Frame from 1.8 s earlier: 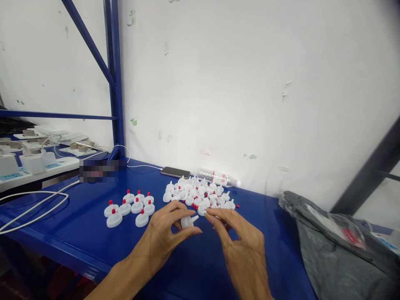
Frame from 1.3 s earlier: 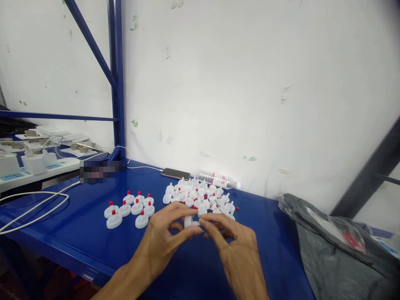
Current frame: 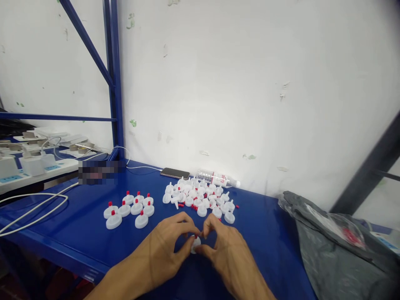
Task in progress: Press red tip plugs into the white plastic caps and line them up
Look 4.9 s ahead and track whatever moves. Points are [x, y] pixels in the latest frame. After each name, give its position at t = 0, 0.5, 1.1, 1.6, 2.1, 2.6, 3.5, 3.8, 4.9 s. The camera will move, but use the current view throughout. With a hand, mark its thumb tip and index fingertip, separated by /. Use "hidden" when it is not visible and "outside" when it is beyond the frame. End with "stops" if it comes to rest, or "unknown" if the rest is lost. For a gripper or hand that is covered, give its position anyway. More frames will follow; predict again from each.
white plastic cap: [196, 245] [163, 225] [134, 207] [134, 207] [134, 207] [134, 207] [134, 207] [134, 207] hidden
white plastic cap: [229, 217] hidden hidden [225, 220] [203, 243] [208, 248] [208, 246] [206, 246] [147, 226]
red tip plug: [196, 237] hidden hidden [134, 200] [134, 200] [134, 200] [134, 200] [134, 200] hidden
red tip plug: hidden hidden hidden hidden [195, 208] [195, 208] [191, 223] [193, 226] hidden
right hand: [205, 245]/[206, 237] [226, 220]/[228, 224] [232, 230]/[224, 213] [234, 233]/[222, 215] [213, 244]/[199, 235] [210, 250]/[207, 243] [211, 251]/[202, 222] [210, 253]/[202, 220] [206, 247]/[201, 218]

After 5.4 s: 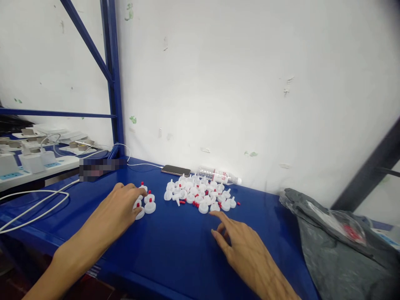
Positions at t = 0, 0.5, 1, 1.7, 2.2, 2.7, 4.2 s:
white plastic cap: hidden [204, 207] [204, 207] [204, 207] [212, 216] [209, 222] [199, 249]
white plastic cap: hidden hidden [180, 200] [189, 210] [181, 200] hidden [176, 199]
red tip plug: hidden hidden hidden hidden hidden [184, 200] [192, 224]
left hand: [141, 204]/[147, 198] [172, 206]/[177, 196] [179, 211]/[183, 205] [187, 207]/[188, 207] [187, 206]/[190, 200] [180, 199]/[179, 200] [197, 218]/[192, 226]
right hand: [217, 231]/[209, 215] [217, 231]/[209, 216] [216, 231]/[208, 217] [213, 232]/[207, 217] [213, 224]/[208, 211] [211, 228]/[205, 216] [203, 253]/[190, 249]

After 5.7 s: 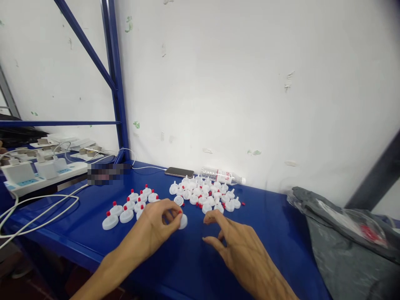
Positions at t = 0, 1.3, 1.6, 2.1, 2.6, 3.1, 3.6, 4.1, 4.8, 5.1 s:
white plastic cap: [179, 201] [179, 200] [183, 207] [187, 210] [184, 208] [191, 216] [194, 222] [196, 224] [164, 216] [154, 207]
red tip plug: hidden hidden hidden hidden [224, 195] [200, 209] [202, 216] [204, 219] [165, 208] [153, 194]
left hand: [181, 217]/[181, 218] [175, 211]/[184, 196] [176, 211]/[185, 202] [184, 214]/[191, 202] [184, 214]/[186, 203] [189, 220]/[199, 211] [192, 230]/[204, 218] [196, 235]/[201, 206] [136, 220]/[119, 181] [141, 212]/[130, 176]
right hand: [209, 239]/[204, 223] [223, 213]/[219, 211] [244, 203]/[240, 202] [228, 204]/[224, 202] [226, 196]/[225, 200] [205, 211]/[201, 204] [203, 213]/[201, 217] [204, 212]/[198, 221] [163, 204]/[167, 204] [152, 195]/[160, 196]

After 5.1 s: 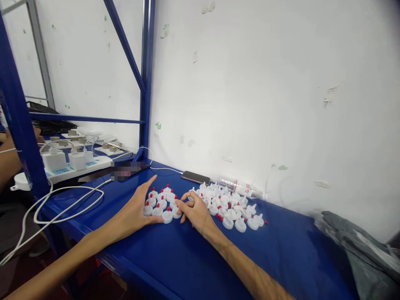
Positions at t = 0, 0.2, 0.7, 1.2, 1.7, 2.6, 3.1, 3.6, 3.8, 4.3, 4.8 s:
white plastic cap: [177, 212] [174, 206] [173, 203] stops
white plastic cap: hidden hidden hidden [191, 196] [187, 202] [180, 229] [176, 229] [176, 240] [175, 241] [167, 231] [159, 224]
red tip plug: hidden hidden hidden hidden hidden hidden [195, 205] [178, 229] [180, 232] [168, 222] [160, 216]
left hand: [163, 215]/[155, 177] [161, 210]/[155, 174] [160, 208]/[154, 173] [136, 181]/[143, 169] [166, 224]/[174, 203] [183, 235]/[186, 222] [182, 233]/[182, 221] [184, 242]/[182, 221] [182, 242]/[181, 216] [169, 231]/[172, 209] [164, 223]/[163, 200]
right hand: [177, 200]/[182, 202] [173, 194]/[178, 196] [185, 182]/[184, 188] [189, 192]/[189, 192] [191, 197]/[189, 198] [207, 212]/[204, 215] [199, 206]/[193, 206] [182, 232]/[176, 233] [180, 236]/[174, 238] [198, 213]/[195, 208] [227, 209]/[229, 212]

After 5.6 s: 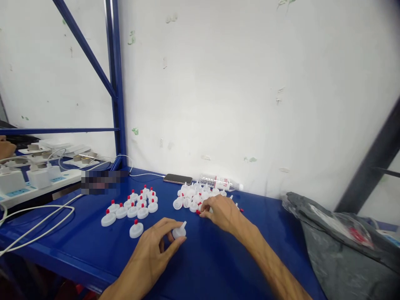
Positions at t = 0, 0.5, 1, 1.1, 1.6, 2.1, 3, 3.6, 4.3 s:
white plastic cap: [179, 232] [177, 232] [176, 228] [176, 228] [175, 226] [175, 239] [149, 225] stops
white plastic cap: hidden hidden hidden hidden hidden hidden hidden [213, 194] [208, 206]
red tip plug: hidden hidden [180, 212] [177, 218] [179, 219] [167, 218] [150, 218] stops
red tip plug: hidden hidden hidden hidden hidden hidden hidden [202, 199] [195, 214]
left hand: [184, 235]/[185, 228] [182, 234]/[182, 226] [180, 231]/[177, 211] [180, 230]/[177, 210] [179, 226]/[174, 208] [180, 238]/[181, 216] [152, 224]/[152, 206] [178, 232]/[186, 218] [196, 216]/[199, 215]
right hand: [202, 213]/[201, 214] [200, 206]/[201, 209] [184, 214]/[181, 215] [181, 219]/[179, 219] [183, 218]/[180, 218] [177, 234]/[174, 233] [200, 213]/[198, 214] [202, 199]/[206, 196] [199, 214]/[193, 204]

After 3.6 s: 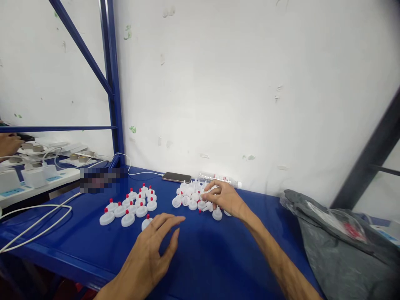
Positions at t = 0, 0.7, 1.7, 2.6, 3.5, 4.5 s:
white plastic cap: [211, 192] [207, 204] [199, 212] [199, 217] [171, 214] hidden
red tip plug: [201, 197] [194, 212] [192, 206] hidden hidden hidden
left hand: [177, 231]/[184, 216] [195, 214]/[198, 213] [189, 208]/[195, 208] [192, 212]/[200, 211] [168, 209]/[173, 202] [189, 212]/[190, 198]
right hand: [201, 197]/[204, 194] [198, 212]/[192, 203] [194, 216]/[199, 213] [193, 219]/[195, 210] [207, 206]/[210, 203] [201, 208]/[202, 209]

